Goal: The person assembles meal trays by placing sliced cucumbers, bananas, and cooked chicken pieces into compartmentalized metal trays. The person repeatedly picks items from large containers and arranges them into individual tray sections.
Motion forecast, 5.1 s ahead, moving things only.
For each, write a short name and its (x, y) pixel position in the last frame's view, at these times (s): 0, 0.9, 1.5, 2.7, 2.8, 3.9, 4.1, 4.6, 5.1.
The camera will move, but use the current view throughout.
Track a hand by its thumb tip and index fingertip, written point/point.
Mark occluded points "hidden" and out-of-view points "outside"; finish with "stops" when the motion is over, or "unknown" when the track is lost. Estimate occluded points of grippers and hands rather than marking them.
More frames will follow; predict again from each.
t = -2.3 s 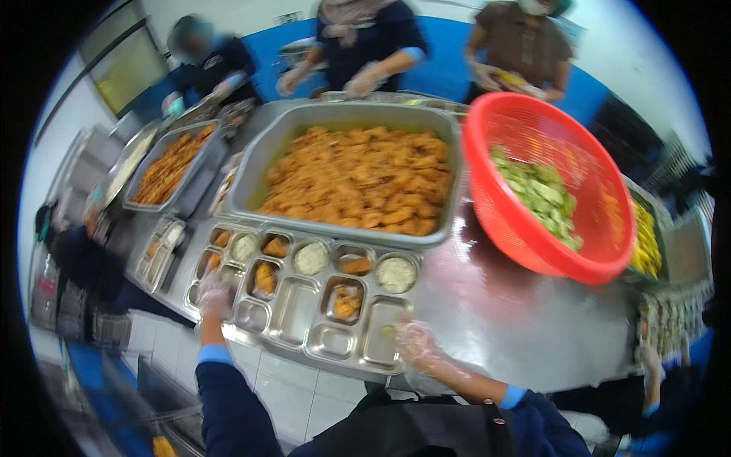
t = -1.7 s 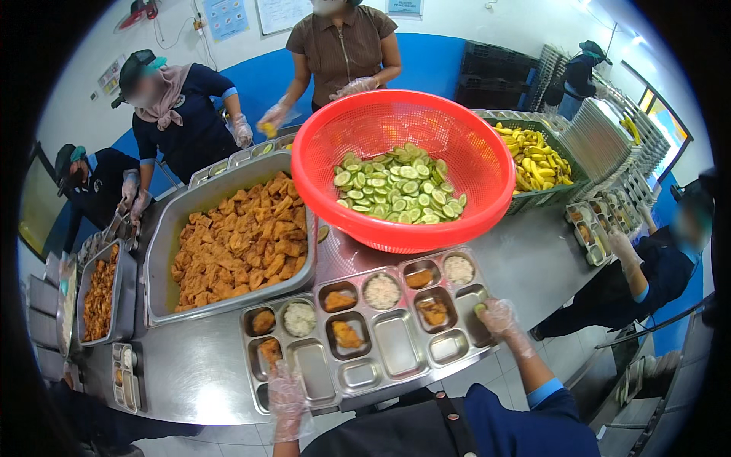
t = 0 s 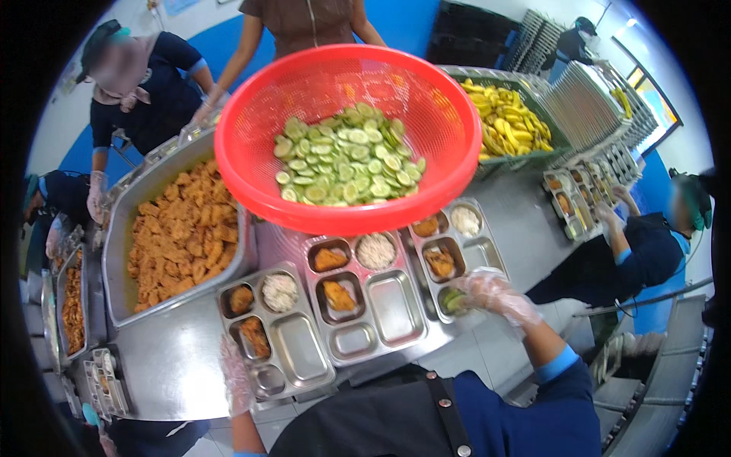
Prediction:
steel compartment tray: (274, 334) (290, 326) stops
handful of cucumber slices: hidden (388, 116) (393, 342) (373, 351) stops
handful of cucumber slices: hidden hidden hidden (425, 215) (368, 134) (362, 150) (336, 138) (302, 367) (293, 363)
left hand: (245, 352)/(230, 336) (252, 359)/(249, 350) (251, 342)/(247, 330) (256, 348)/(249, 338) (257, 352)/(249, 343) (256, 354)/(249, 344) (252, 349)/(248, 338) (260, 344)/(255, 332) (260, 344)/(253, 332)
right hand: (464, 292)/(456, 274) (389, 119)/(386, 113) (400, 337)/(393, 326) (442, 217)/(433, 197) (371, 140)/(360, 132) (356, 155)/(355, 150) (345, 142)/(334, 126) (296, 374)/(290, 360) (291, 359)/(288, 343)

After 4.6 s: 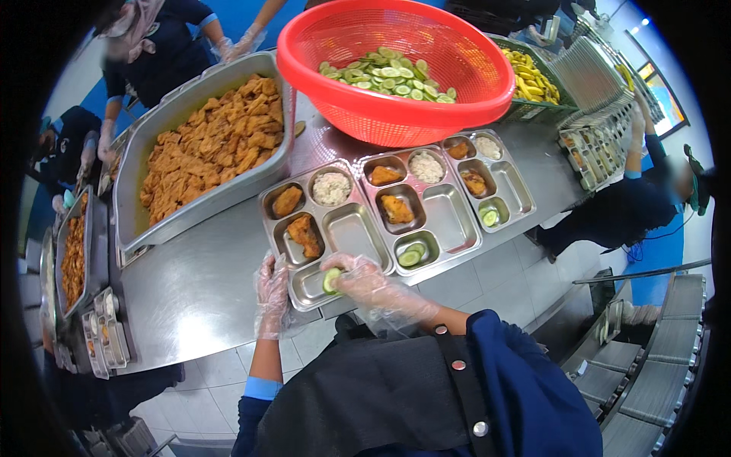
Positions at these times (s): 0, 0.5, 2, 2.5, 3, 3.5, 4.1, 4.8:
handful of cucumber slices: (333, 280) (324, 276) (310, 281) (310, 281) (310, 281) (310, 281) (310, 281) hidden
left hand: (285, 263)/(279, 253) (286, 260)/(279, 249) (298, 249)/(284, 229) (295, 250)/(281, 223) (213, 275)/(203, 261) (191, 343)/(186, 337) (247, 405)/(245, 402) (195, 423)/(190, 418)
right hand: (329, 283)/(322, 269) (326, 266)/(321, 252) (472, 228)/(478, 203) (463, 231)/(473, 209) (381, 295)/(381, 287) (259, 327)/(258, 323) (213, 308)/(212, 305) (132, 346)/(130, 339)

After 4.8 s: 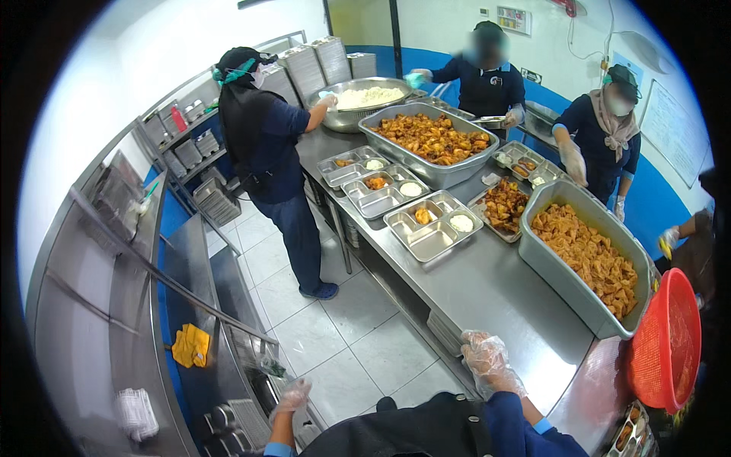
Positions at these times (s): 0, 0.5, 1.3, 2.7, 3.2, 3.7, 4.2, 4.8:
steel compartment tray: (432, 225) (434, 223) (463, 254) (524, 259) stops
steel compartment tray: (385, 191) (385, 191) (411, 219) (469, 224) stops
steel compartment tray: (352, 167) (352, 167) (369, 183) (411, 191) stops
fried tofu piece: hidden hidden hidden (509, 248) (523, 245) stops
fried tofu piece: hidden hidden hidden hidden hidden (594, 276) (480, 201) (473, 210)
left hand: (308, 398)/(307, 387) (344, 199)/(341, 197) (370, 218)/(376, 214) (409, 237)/(411, 222) (416, 231)/(412, 220) (417, 245)/(420, 237) (425, 242)/(422, 230) (422, 237)/(418, 228)
right hand: (466, 348)/(467, 337) (430, 250)/(434, 242) (437, 265)/(460, 271) (512, 258)/(514, 260) (597, 268)/(600, 267) (589, 286)/(596, 274) (485, 204)/(487, 204) (566, 251)/(567, 252)

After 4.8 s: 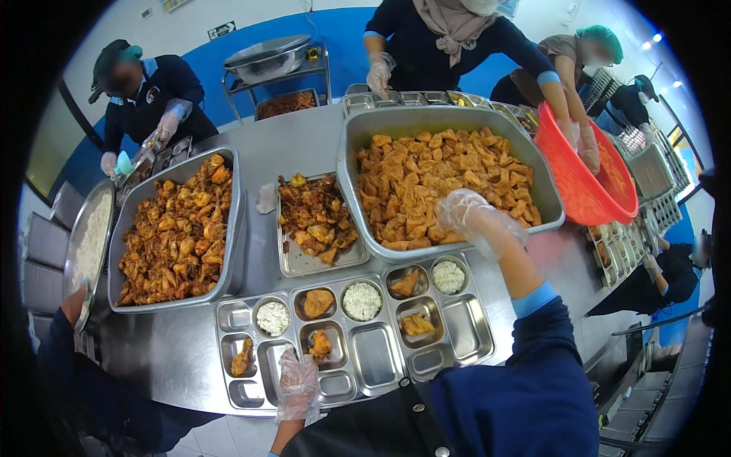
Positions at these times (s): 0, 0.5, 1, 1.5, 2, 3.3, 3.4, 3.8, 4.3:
steel compartment tray: (437, 316) (437, 316) (437, 316) (437, 316) (430, 334) (368, 364) (363, 367) (302, 399) (302, 399)
steel compartment tray: (348, 339) (348, 339) (348, 339) (332, 355) (344, 342) (283, 358) (279, 360) (250, 378) (250, 378)
steel compartment tray: (258, 352) (258, 352) (258, 352) (258, 352) (279, 337) (247, 347) (244, 347) (202, 362) (112, 411)
fried tofu piece: hidden (453, 220) (245, 318) (239, 306) stops
left hand: (311, 363)/(296, 354) (314, 362)/(294, 351) (318, 368)/(312, 358) (220, 379)/(210, 367) (246, 329)/(254, 325) (257, 326)/(267, 329) (257, 326)/(267, 328) (226, 331)/(238, 335) (103, 351)/(94, 335)
right hand: (440, 225)/(440, 220) (457, 230)/(451, 221) (248, 320)/(241, 305) (316, 342)/(315, 314) (358, 366)/(386, 338) (363, 358)/(392, 340) (361, 357)/(390, 341) (263, 366)/(271, 356) (146, 378)/(151, 364)

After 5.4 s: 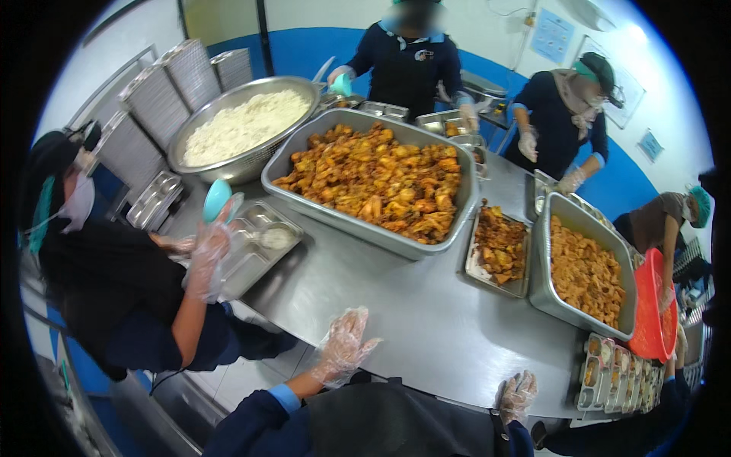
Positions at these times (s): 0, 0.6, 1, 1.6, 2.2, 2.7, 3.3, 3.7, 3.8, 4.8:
steel compartment tray: (254, 246) (290, 265) (338, 295) (376, 309) (376, 309) (377, 308) (371, 313) (374, 311) (375, 310) (388, 310)
cooked chicken piece: hidden hidden hidden hidden hidden (397, 185) (346, 265) (329, 291) stops
left hand: (377, 341)/(363, 312) (257, 265)/(247, 252) (296, 305)/(296, 288) (325, 314)/(326, 299) (330, 314)/(331, 307) (332, 315)/(333, 310) (333, 314)/(330, 307) (332, 316)/(329, 305) (331, 316)/(330, 306) (344, 319)/(333, 300)
right hand: (513, 383)/(528, 373) (485, 317)/(496, 298) (331, 294)/(330, 270) (389, 306)/(396, 275) (414, 214)/(412, 204) (417, 199)/(409, 191) (385, 281)/(371, 269) (384, 294)/(371, 276) (385, 294)/(376, 278) (376, 193)/(373, 187)

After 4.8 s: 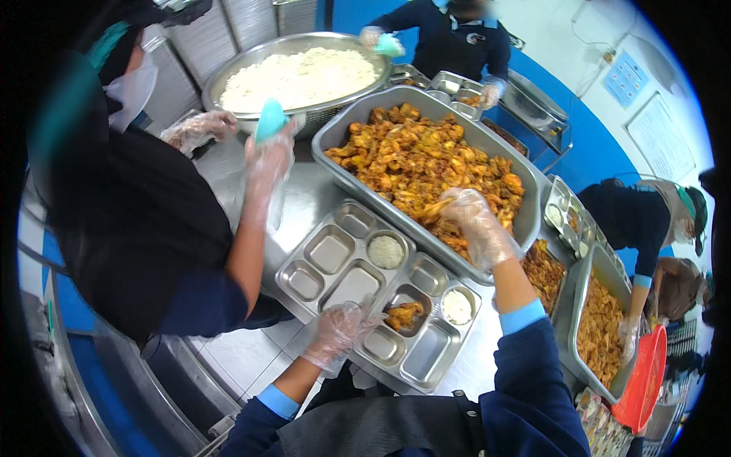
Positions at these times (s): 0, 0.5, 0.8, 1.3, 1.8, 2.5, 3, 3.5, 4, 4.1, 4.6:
steel compartment tray: (345, 260) (345, 260) (345, 260) (345, 260) (345, 260) (355, 273) stops
cooked chicken piece: (437, 209) (347, 240) (336, 251) (336, 260) (343, 263) (336, 260) (336, 260) (335, 261) (342, 260) (341, 258) (333, 261)
left hand: (375, 322)/(367, 299) (380, 332)/(390, 315) (379, 336)/(387, 323) (378, 337)/(378, 327) (339, 276)/(339, 251) (326, 275)/(329, 253) (327, 264)/(330, 248) (328, 263)/(323, 255) (326, 266)/(326, 255) (327, 262)/(328, 252) (306, 251)/(307, 237)
right hand: (448, 205)/(446, 198) (352, 243)/(355, 238) (348, 279)/(337, 264) (356, 263)/(352, 253) (348, 263)/(348, 263) (427, 325)/(426, 321) (473, 353)/(474, 345) (344, 270)/(347, 263) (342, 272)/(343, 271) (349, 273)/(349, 273) (434, 320)/(452, 299)

